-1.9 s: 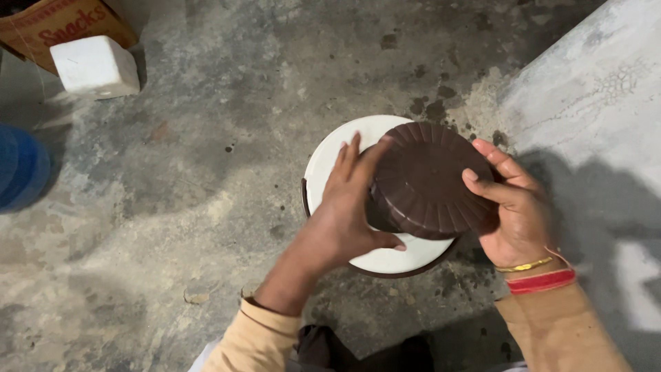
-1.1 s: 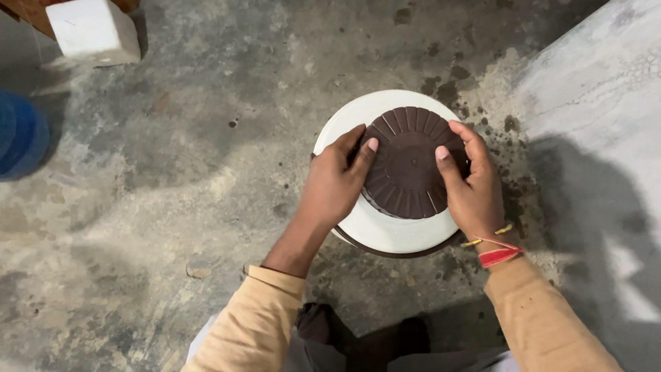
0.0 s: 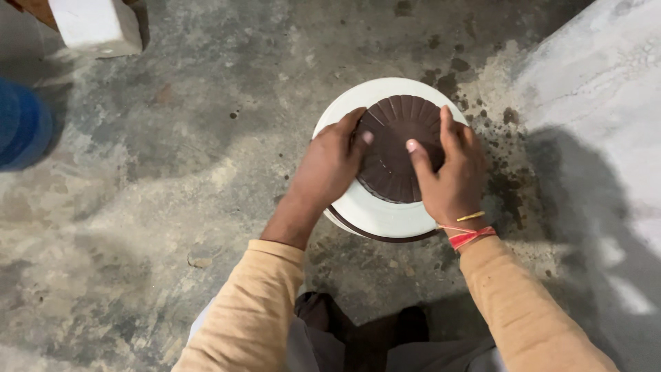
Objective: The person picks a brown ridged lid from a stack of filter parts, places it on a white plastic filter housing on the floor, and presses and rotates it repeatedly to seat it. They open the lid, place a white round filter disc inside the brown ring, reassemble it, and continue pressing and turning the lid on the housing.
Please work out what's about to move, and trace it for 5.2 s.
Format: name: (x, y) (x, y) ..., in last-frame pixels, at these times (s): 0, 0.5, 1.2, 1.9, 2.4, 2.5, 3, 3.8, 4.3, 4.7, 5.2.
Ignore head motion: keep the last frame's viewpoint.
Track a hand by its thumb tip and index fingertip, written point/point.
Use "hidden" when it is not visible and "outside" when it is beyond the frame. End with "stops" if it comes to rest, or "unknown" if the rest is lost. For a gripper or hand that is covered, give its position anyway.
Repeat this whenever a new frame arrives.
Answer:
left hand: (364, 135)/(360, 109) (349, 142)/(325, 102) (359, 133)/(335, 94) (360, 133)/(338, 94) (357, 137)/(337, 103) (356, 137)/(336, 101) (354, 142)/(333, 107) (353, 135)/(334, 103) stops
right hand: (406, 145)/(444, 103) (378, 207)/(369, 132) (374, 181)/(397, 112) (451, 196)/(383, 171) (389, 202)/(392, 123) (410, 214)/(390, 126) (387, 201)/(386, 126) (424, 209)/(420, 118) (371, 241)/(429, 182) (411, 207)/(394, 131) (366, 188)/(401, 115)

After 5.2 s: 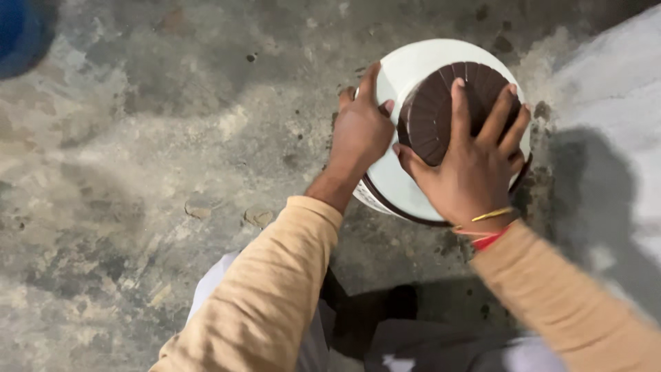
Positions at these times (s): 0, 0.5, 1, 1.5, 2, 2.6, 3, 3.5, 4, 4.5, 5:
left hand: (389, 103)/(371, 61) (393, 100)/(378, 55) (393, 97)/(377, 51) (391, 97)/(375, 53) (396, 94)/(379, 49) (390, 98)/(375, 56) (389, 102)/(374, 60) (383, 103)/(371, 63) (384, 100)/(371, 65) (381, 98)/(367, 72) (388, 104)/(373, 77)
right hand: (396, 161)/(455, 85) (454, 23)/outside (414, 184)/(396, 92) (398, 125)/(450, 47) (479, 200)/(447, 91) (404, 139)/(492, 74) (451, 209)/(477, 98) (411, 166)/(474, 89) (408, 186)/(459, 83) (411, 168)/(451, 89) (437, 206)/(472, 107)

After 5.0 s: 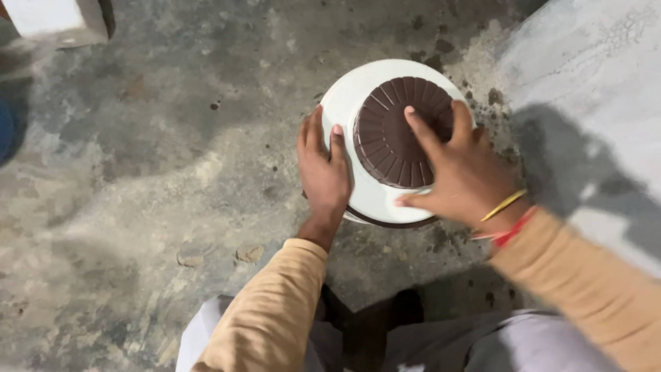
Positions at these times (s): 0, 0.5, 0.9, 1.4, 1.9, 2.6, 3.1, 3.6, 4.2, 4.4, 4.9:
left hand: (336, 128)/(319, 106) (336, 128)/(319, 109) (334, 129)/(314, 109) (334, 123)/(313, 103) (328, 127)/(308, 109) (391, 112)/(359, 88) (381, 125)/(355, 116) (340, 105)/(318, 79) (344, 111)/(325, 95) stops
right hand: (400, 210)/(410, 115) (372, 175)/(385, 95) (387, 201)/(396, 105) (376, 196)/(363, 111) (372, 155)/(424, 93) (441, 141)/(448, 121) (444, 128)/(453, 107) (388, 192)/(395, 108) (362, 182)/(415, 113) (418, 199)/(429, 95) (423, 193)/(384, 104)

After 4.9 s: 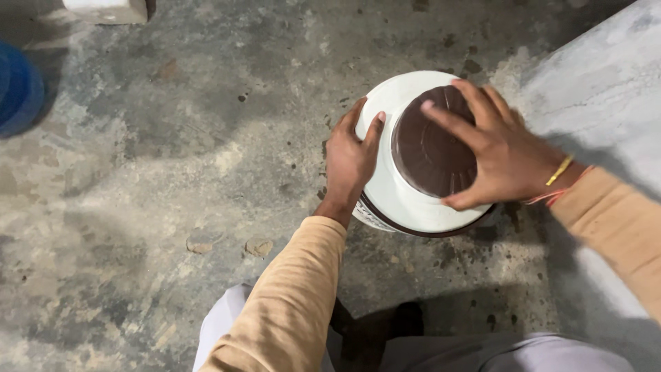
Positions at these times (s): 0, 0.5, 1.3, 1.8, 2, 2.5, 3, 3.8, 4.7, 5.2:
brown ridged lid with white underside: (446, 142) (540, 148) (453, 152) (448, 166) (453, 168) (449, 179) (441, 199) (449, 218) (451, 206) (443, 196)
left hand: (382, 115)/(363, 97) (400, 111)/(381, 92) (389, 128)/(416, 110) (426, 153)/(433, 155) (434, 149)/(445, 147) (402, 142)/(400, 144) (437, 154)/(430, 147) (460, 178)/(451, 165) (445, 168)/(431, 180) (435, 147)/(424, 164)
right hand: (449, 206)/(423, 112) (655, 153)/(572, 108) (461, 157)/(533, 119) (417, 202)/(499, 112) (420, 197)/(502, 119) (534, 142)/(508, 131) (487, 158)/(465, 154) (489, 170)/(471, 171) (486, 162)/(465, 162) (452, 163)/(489, 132)

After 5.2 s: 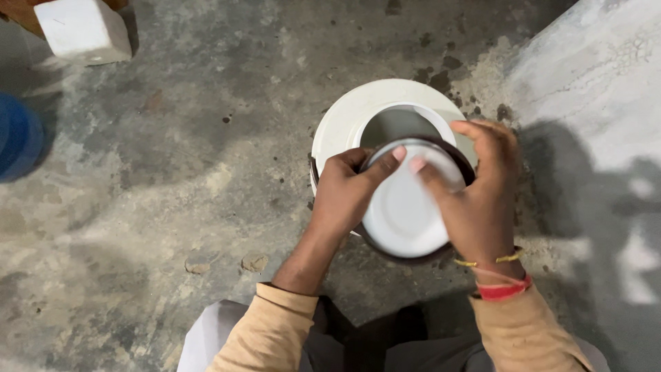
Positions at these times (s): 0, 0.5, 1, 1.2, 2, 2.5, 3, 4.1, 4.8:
brown ridged lid with white underside: (413, 199) (407, 183) (415, 187) (424, 157) (410, 203) (421, 188) (409, 205) (405, 153) (396, 158)
left hand: (397, 151)/(394, 168) (385, 136)/(389, 158) (389, 138)/(395, 142) (364, 120)/(380, 120) (389, 138)/(387, 176) (409, 161)/(390, 154) (411, 170)/(404, 161) (315, 115)/(356, 114) (361, 151)/(352, 108)
right hand: (417, 165)/(451, 131) (384, 226)/(405, 137) (416, 202)/(449, 136) (439, 187)/(476, 136) (466, 151)/(440, 158) (475, 144)/(449, 138) (448, 164)/(431, 165) (408, 199)/(417, 170) (389, 229)/(444, 125)

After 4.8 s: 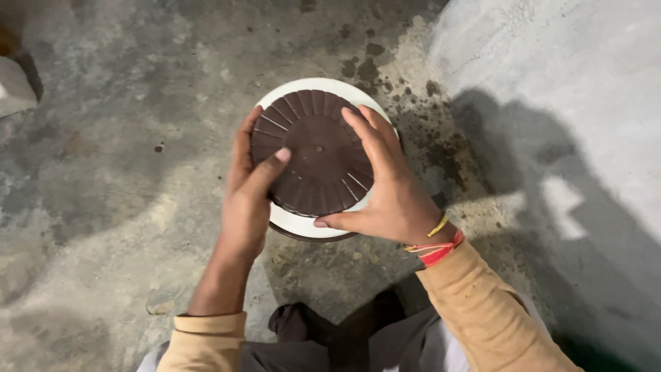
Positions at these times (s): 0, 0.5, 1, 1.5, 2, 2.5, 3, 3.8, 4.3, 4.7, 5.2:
brown ridged lid with white underside: (313, 153) (325, 146) (330, 144) (327, 144) (334, 142) (328, 149) (330, 143) (341, 135) (332, 140) stops
left hand: (275, 154)/(262, 112) (258, 130)/(276, 113) (287, 151)/(267, 130) (305, 174)/(272, 137) (301, 164)/(278, 120) (308, 211)/(258, 129) (309, 206)/(264, 130) (315, 168)/(266, 118) (307, 223)/(265, 126) stops
right hand: (322, 224)/(346, 113) (336, 208)/(351, 112) (340, 207)/(339, 119) (322, 202)/(315, 127) (310, 190)/(319, 118) (344, 210)/(344, 120) (333, 194)/(301, 129) (332, 105)/(335, 71) (318, 144)/(331, 91) (300, 185)/(357, 135) (321, 108)/(333, 70)

